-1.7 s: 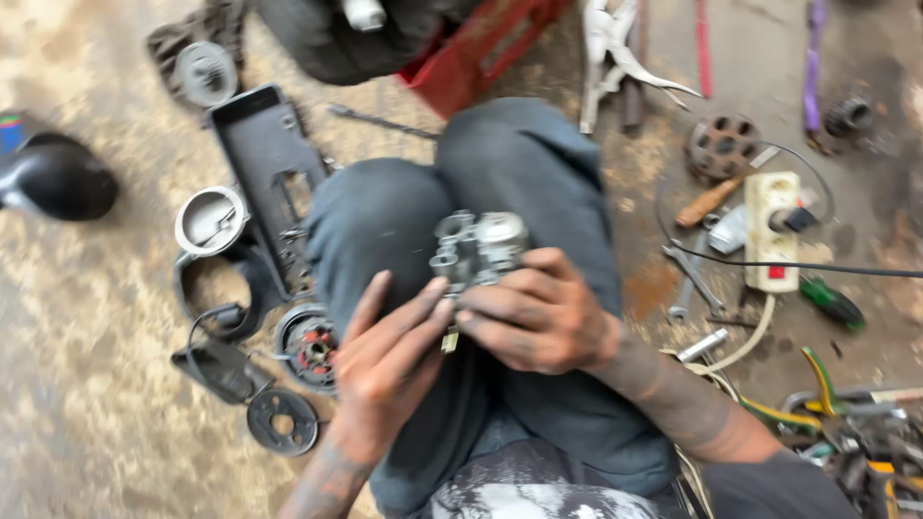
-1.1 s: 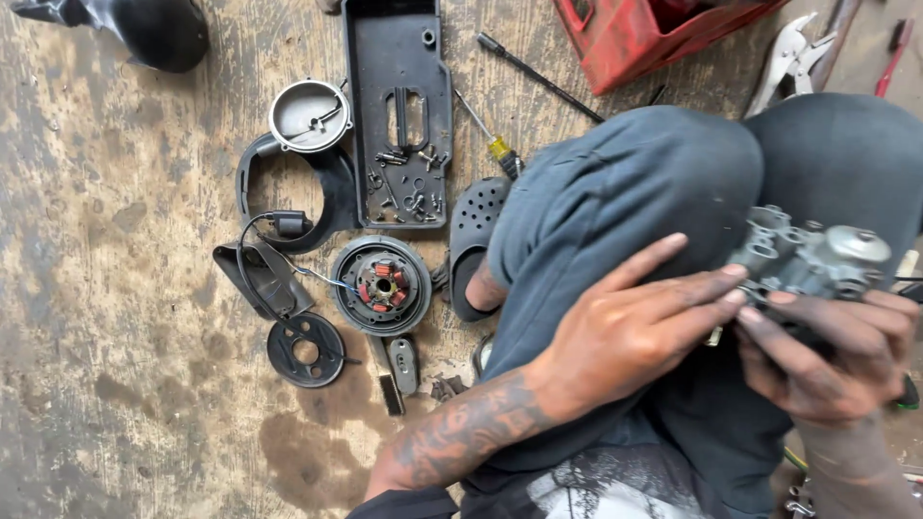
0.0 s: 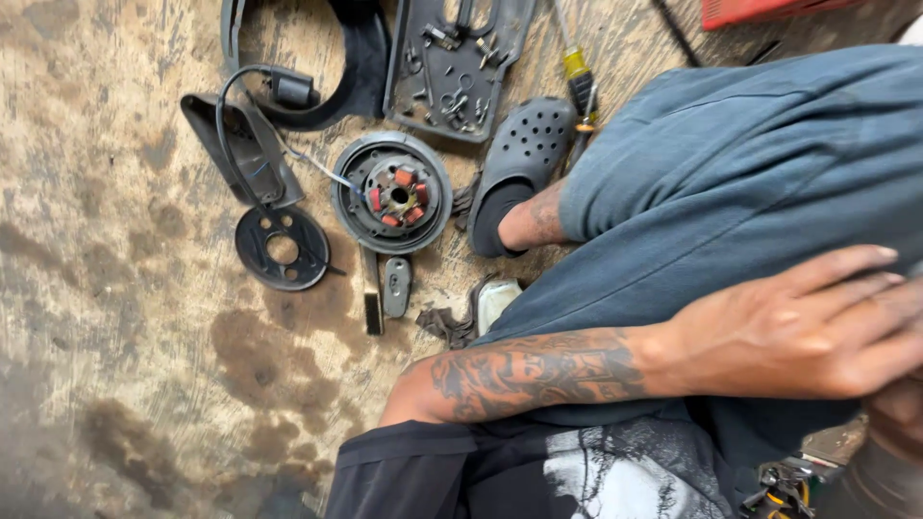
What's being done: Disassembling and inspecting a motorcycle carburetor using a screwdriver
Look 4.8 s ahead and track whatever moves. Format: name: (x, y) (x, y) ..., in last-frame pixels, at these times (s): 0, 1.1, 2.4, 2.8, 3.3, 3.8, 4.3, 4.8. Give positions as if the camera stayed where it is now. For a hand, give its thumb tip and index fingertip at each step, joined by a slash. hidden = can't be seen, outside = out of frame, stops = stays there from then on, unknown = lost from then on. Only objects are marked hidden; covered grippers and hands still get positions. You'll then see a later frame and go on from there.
grey and orange screwdriver: hidden hidden (780, 206) (780, 206) (815, 176) outside outside outside
left hand: (889, 331)/(901, 317) (831, 298)/outside (592, 288)/(586, 232) (568, 168)/(543, 127) (722, 96)/(731, 75) (803, 372)/(913, 280) (795, 354)/(897, 273) (794, 386)/(886, 303)
right hand: (892, 321)/(907, 296) (892, 297)/outside (910, 389)/outside outside outside (844, 363)/outside (849, 351)/outside (849, 360)/outside

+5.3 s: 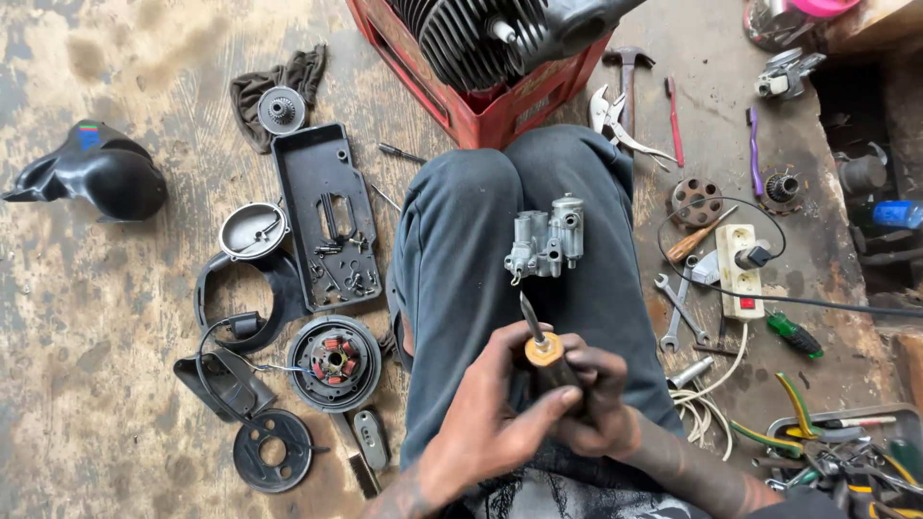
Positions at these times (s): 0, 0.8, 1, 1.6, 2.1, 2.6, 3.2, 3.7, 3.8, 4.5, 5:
grey metal carburetor: (545, 239) (552, 233) (552, 228) (548, 233) (550, 236) (540, 230) (543, 229) (539, 223) (540, 225) (549, 226) (570, 233)
grey and orange screwdriver: (549, 363) (692, 276) (684, 270) (658, 271) (677, 270) (572, 277) (566, 272) (530, 290) (521, 294) (623, 263) (729, 249)
left hand: (565, 400)/(546, 332) (520, 284)/(532, 243) (530, 278)/(532, 243) (530, 274)/(527, 246) (533, 280)/(531, 245) (530, 274)/(524, 242) (534, 273)/(526, 242) (534, 266)/(523, 235) (534, 268)/(524, 236) (536, 270)/(533, 236) (524, 279)/(547, 238)
right hand: (543, 416)/(573, 359) (683, 321)/(723, 280) (678, 312)/(712, 274) (674, 308)/(740, 265) (661, 289)/(762, 229) (554, 293)/(644, 235) (540, 279)/(640, 228) (513, 302)/(527, 294) (524, 326)/(524, 280) (620, 245)/(676, 193) (725, 235)/(847, 184)

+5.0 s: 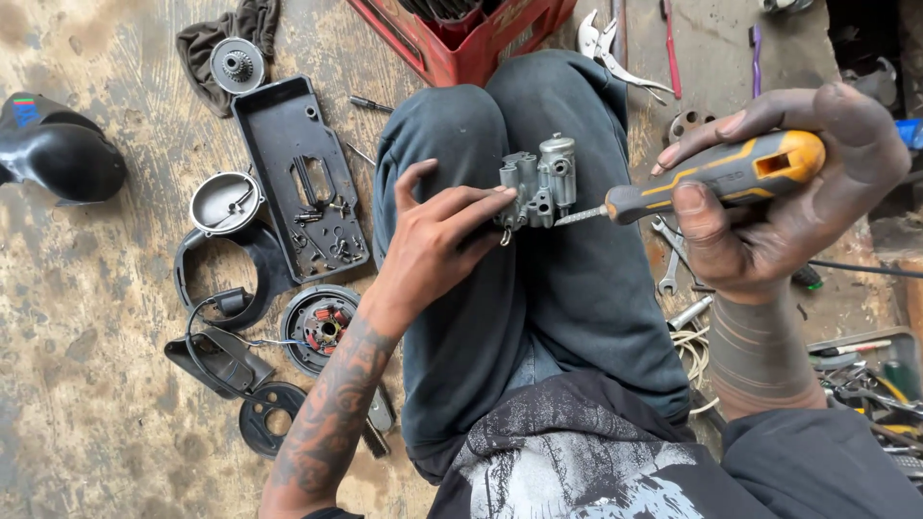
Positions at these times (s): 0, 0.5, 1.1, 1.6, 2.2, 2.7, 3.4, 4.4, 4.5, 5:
grey metal carburetor: (538, 183) (532, 173) (532, 173) (527, 175) (522, 172) (521, 166) (526, 161) (514, 202) (528, 149) (525, 164)
grey and orange screwdriver: (699, 182) (720, 170) (682, 185) (554, 216) (530, 234) (509, 234) (528, 234) (505, 250) (519, 228) (530, 221)
left hand: (496, 239)/(515, 192) (499, 230)/(508, 190) (500, 225)/(508, 186) (505, 223)/(508, 184) (503, 220)/(507, 183) stops
right hand: (702, 168)/(836, 88) (718, 159)/(778, 107) (662, 186)/(709, 136) (533, 219)/(557, 148) (512, 238)/(498, 209) (463, 249)/(434, 234) (460, 248)/(431, 210) (510, 265)/(447, 203) (474, 251)/(437, 202) (481, 281)/(477, 220)

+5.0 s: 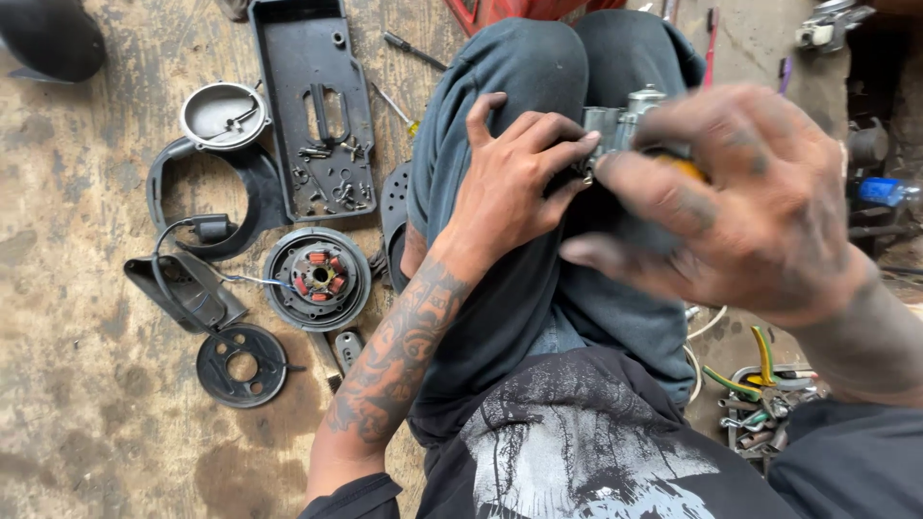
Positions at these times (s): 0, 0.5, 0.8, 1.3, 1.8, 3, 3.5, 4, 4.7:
grey metal carburetor: (614, 127) (604, 137) (618, 132) (601, 141) (610, 134) (619, 127) (602, 138) (603, 136) (597, 165)
grey and orange screwdriver: (671, 166) (634, 192) (639, 180) (652, 190) (657, 195) (666, 191) (631, 191) stops
right hand: (585, 226)/(606, 155) (628, 206)/(605, 121) (603, 206)/(621, 128) (636, 209)/(625, 115) (615, 183)/(622, 123) (587, 212)/(603, 143) (594, 222)/(609, 135) (621, 208)/(598, 127) (593, 226)/(588, 136)

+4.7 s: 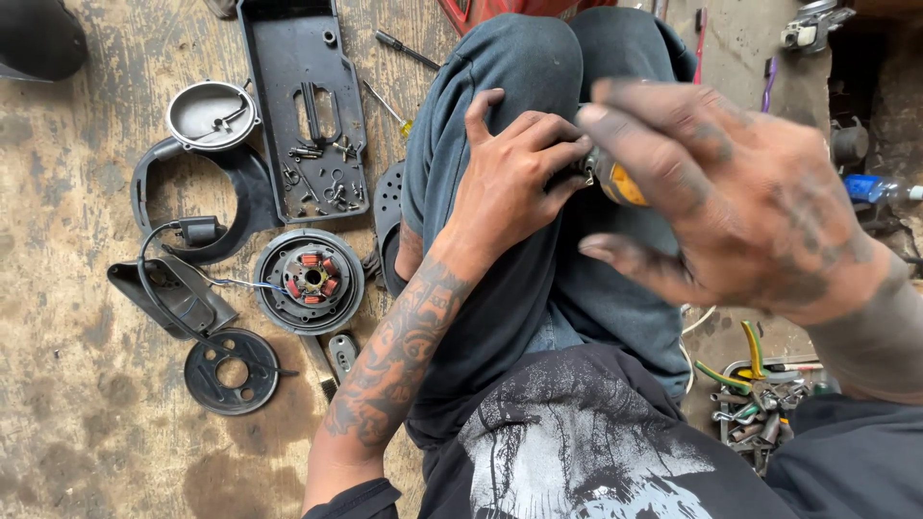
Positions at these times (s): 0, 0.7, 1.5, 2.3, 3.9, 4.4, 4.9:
grey metal carburetor: (593, 159) (614, 123) (622, 116) (627, 139) stops
grey and orange screwdriver: (620, 182) (634, 199) (637, 205) (776, 198) hidden hidden hidden
left hand: (575, 176)/(580, 150) (582, 177)/(589, 152) (587, 176)/(597, 144) (311, 206)/(296, 189) (368, 212)/(365, 202) (368, 201)/(365, 196) (359, 203)/(356, 187)
right hand: (589, 216)/(583, 125) (595, 204)/(591, 152) (626, 215)/(610, 172) (734, 181)/(757, 149) unknown

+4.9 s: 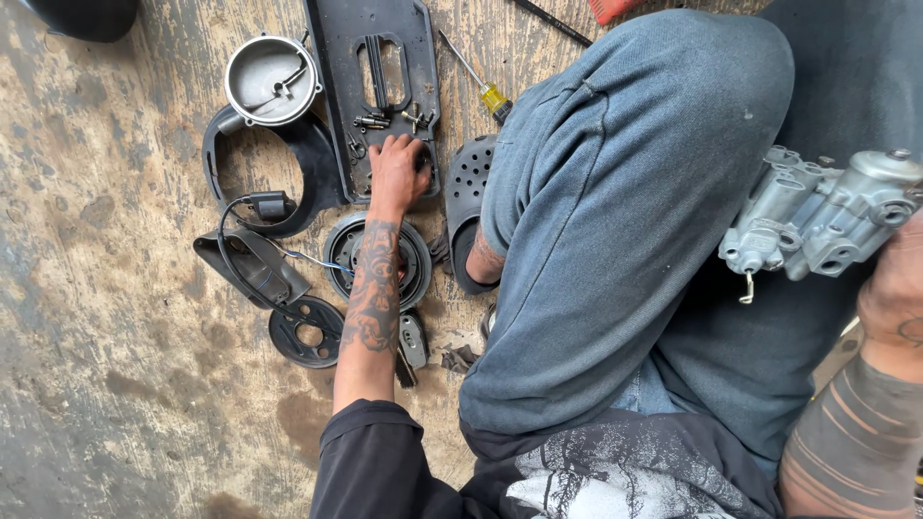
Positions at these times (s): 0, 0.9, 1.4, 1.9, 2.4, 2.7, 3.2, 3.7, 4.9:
grey metal carburetor: (819, 216) (819, 216) (819, 216) (819, 216) (819, 216) (819, 216) (819, 216) (774, 246) (769, 217)
grey and orange screwdriver: hidden (902, 337) (814, 414) (706, 503) (920, 410) (877, 433) (896, 422) (898, 418) (854, 257)
small metal screw: hidden (428, 282) (510, 308) (626, 441) (566, 347) (608, 319) (682, 272) hidden hidden
left hand: (423, 168)/(420, 149) (428, 294)/(414, 281) (502, 322)/(483, 317) (609, 449)/(608, 443) (568, 362)/(565, 353) (651, 300)/(668, 293) (650, 279)/(671, 277) (656, 277)/(688, 266) (719, 261)/(742, 233)
right hand: (876, 219)/(892, 184) (851, 307)/(922, 268) (763, 379)/(816, 349) (646, 446)/(662, 463) (882, 397)/outside (815, 411)/(837, 373) (828, 398)/(864, 358) (826, 392)/(862, 351) (755, 272)/(799, 192)

